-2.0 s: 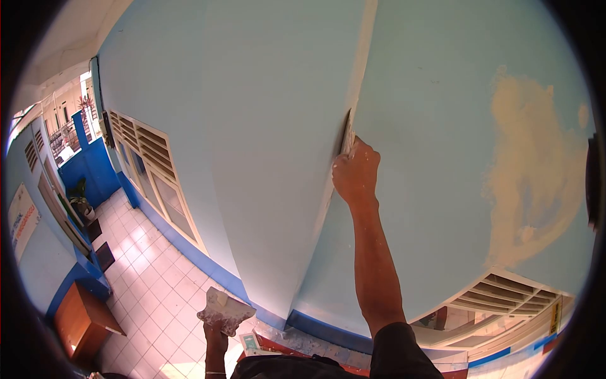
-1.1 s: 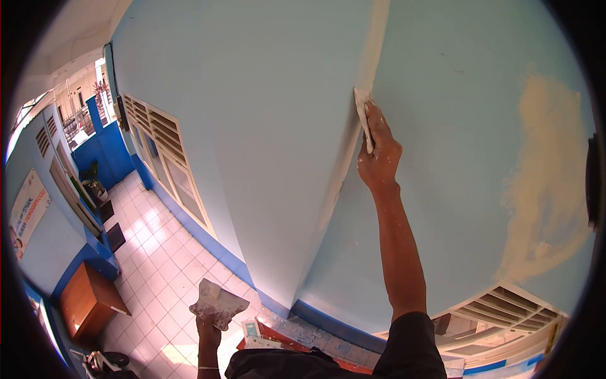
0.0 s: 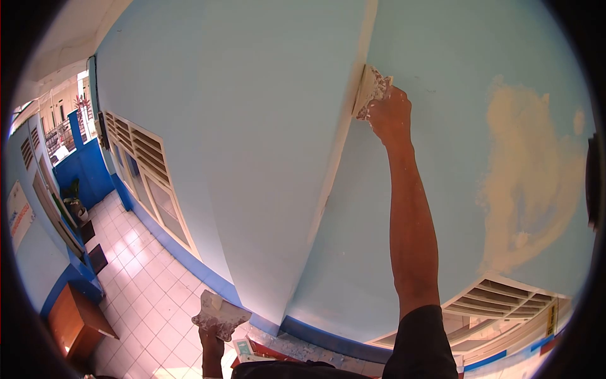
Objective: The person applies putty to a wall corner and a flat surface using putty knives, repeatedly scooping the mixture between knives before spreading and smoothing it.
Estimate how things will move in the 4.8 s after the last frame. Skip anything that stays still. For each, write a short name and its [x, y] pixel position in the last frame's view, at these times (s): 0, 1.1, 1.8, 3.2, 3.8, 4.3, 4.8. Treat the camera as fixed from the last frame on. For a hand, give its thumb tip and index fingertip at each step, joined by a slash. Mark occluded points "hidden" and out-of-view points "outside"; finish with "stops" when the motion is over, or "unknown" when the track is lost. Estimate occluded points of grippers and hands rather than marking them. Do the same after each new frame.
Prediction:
putty knife: [370, 92] [357, 103] [361, 101] [364, 86] [334, 170] [315, 229] [302, 300]
putty knife: [220, 315] [209, 319] [215, 314] [211, 322] [227, 316] [227, 315] [247, 304]
left hand: [215, 327]/[214, 313] [204, 330]/[203, 316] [208, 324]/[207, 312] [208, 332]/[205, 319] [224, 328]/[221, 313] [225, 327]/[223, 312] [237, 318]/[242, 302]
right hand: [376, 104]/[378, 105] [365, 122]/[368, 123] [363, 118]/[366, 120] [368, 105]/[365, 76] [339, 181]/[339, 158] [316, 237]/[317, 220] [315, 303]/[304, 295]

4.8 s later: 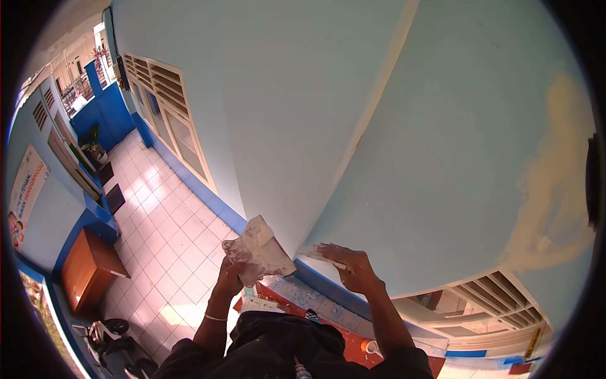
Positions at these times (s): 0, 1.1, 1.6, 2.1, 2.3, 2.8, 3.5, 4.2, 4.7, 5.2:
putty knife: [320, 255] [381, 209] [366, 149] [367, 185] [378, 151] [364, 179] [351, 164] [346, 192] [366, 151] [426, 96]
putty knife: [258, 251] [254, 251] [235, 264] [245, 252] [249, 255] [245, 257] [232, 258] [234, 260] [222, 258] [222, 258]
left hand: [244, 267]/[253, 248] [233, 255]/[247, 240] [216, 271]/[223, 258] [227, 258]/[234, 247] [232, 261]/[239, 251] [228, 263]/[235, 253] [221, 265]/[226, 256] [227, 270]/[228, 261] [223, 274]/[217, 263] [221, 273]/[218, 263]
right hand: [333, 260]/[323, 249] [380, 223]/[380, 212] [365, 165]/[365, 152] [365, 198]/[362, 189] [377, 165]/[373, 158] [363, 192]/[363, 177] [344, 184]/[354, 160] [352, 189]/[350, 189] [374, 141]/[372, 143] [436, 109]/[433, 103]

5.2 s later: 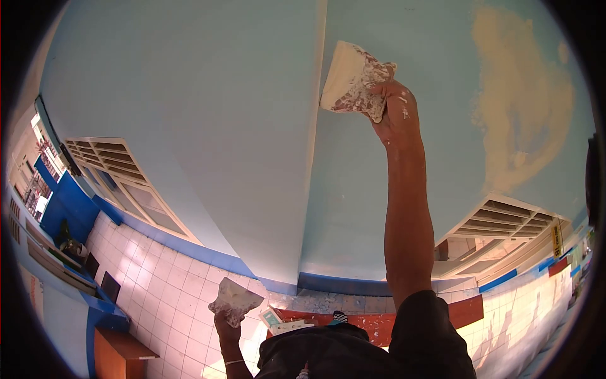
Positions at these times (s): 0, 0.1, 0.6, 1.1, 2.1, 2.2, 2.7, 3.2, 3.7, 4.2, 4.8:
putty knife: [356, 81] [374, 103] [327, 155] [311, 196] [338, 131] [328, 116] [323, 185] [300, 199] [321, 172] [331, 230] [317, 179]
putty knife: [234, 301] [233, 302] [235, 303] [239, 303] [236, 300] [236, 303] [230, 302] [235, 306] [235, 307] [236, 305] [243, 310]
right hand: [370, 90]/[365, 85] [382, 117]/[378, 106] [332, 167]/[327, 154] [315, 208]/[316, 184] [335, 149]/[329, 142] [330, 135]/[323, 129] [326, 201]/[322, 180] [302, 218]/[306, 195] [327, 182]/[322, 163] [329, 240]/[328, 230] [319, 192]/[320, 175]

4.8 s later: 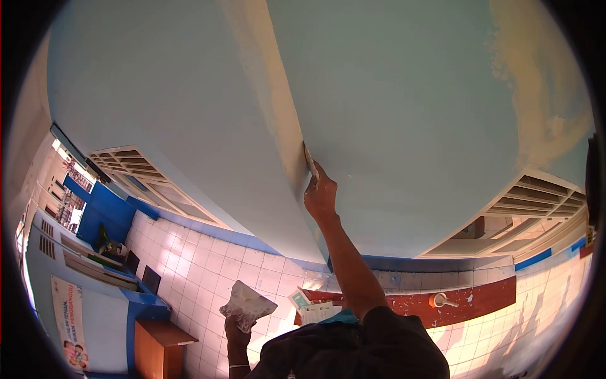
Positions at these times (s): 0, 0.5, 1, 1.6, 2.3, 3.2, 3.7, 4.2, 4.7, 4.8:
putty knife: [311, 163] [288, 200] [314, 156] [286, 207] [299, 232] [316, 269] [324, 164] [306, 187] [326, 176] [321, 169]
putty knife: [247, 304] [253, 300] [251, 301] [250, 299] [242, 290] [285, 302] [260, 306] [253, 314] [259, 300] [258, 305]
left hand: [249, 320]/[242, 310] [251, 312]/[250, 304] [257, 315]/[248, 305] [243, 311]/[245, 302] [234, 306]/[237, 289] [282, 304]/[283, 290] [265, 318]/[263, 314] [259, 325]/[256, 321] [264, 313]/[261, 308] [262, 316]/[260, 312]
right hand: [315, 178]/[314, 158] [290, 224]/[292, 196] [325, 174]/[316, 156] [291, 225]/[287, 201] [313, 243]/[304, 229] [332, 275]/[315, 258] [333, 179]/[326, 169] [309, 201]/[307, 185] [331, 191]/[326, 177] [326, 183]/[321, 169]

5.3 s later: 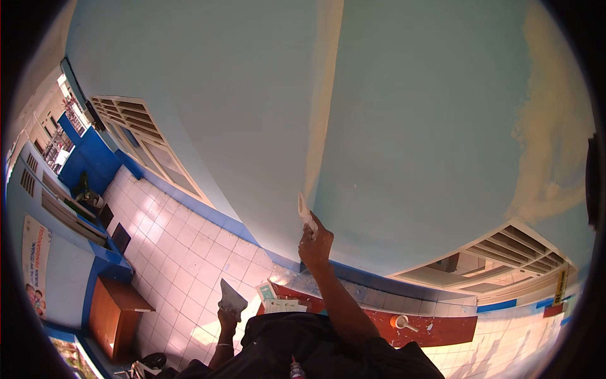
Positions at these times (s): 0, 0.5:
putty knife: [306, 214] [332, 151]
right hand: [312, 222]/[311, 205] [333, 168]/[331, 154]

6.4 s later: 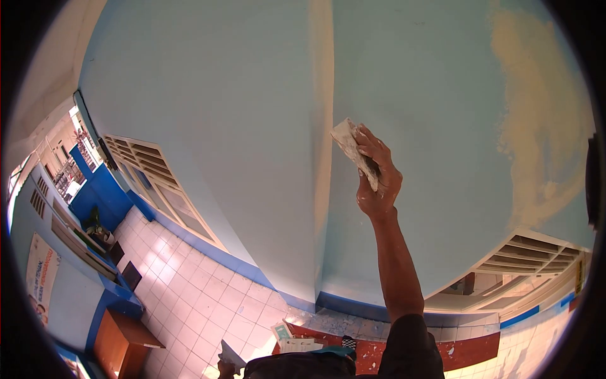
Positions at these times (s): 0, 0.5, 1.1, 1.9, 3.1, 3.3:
putty knife: [353, 148] [329, 142] [325, 213] [340, 231] [328, 264] [321, 268]
putty knife: hidden hidden [236, 370] [237, 365] [278, 352] [268, 361]
right hand: [361, 158]/[357, 144] [334, 152]/[333, 132] [328, 220]/[327, 206] [342, 242]/[340, 232] [329, 274]/[332, 265] [317, 283]/[323, 271]

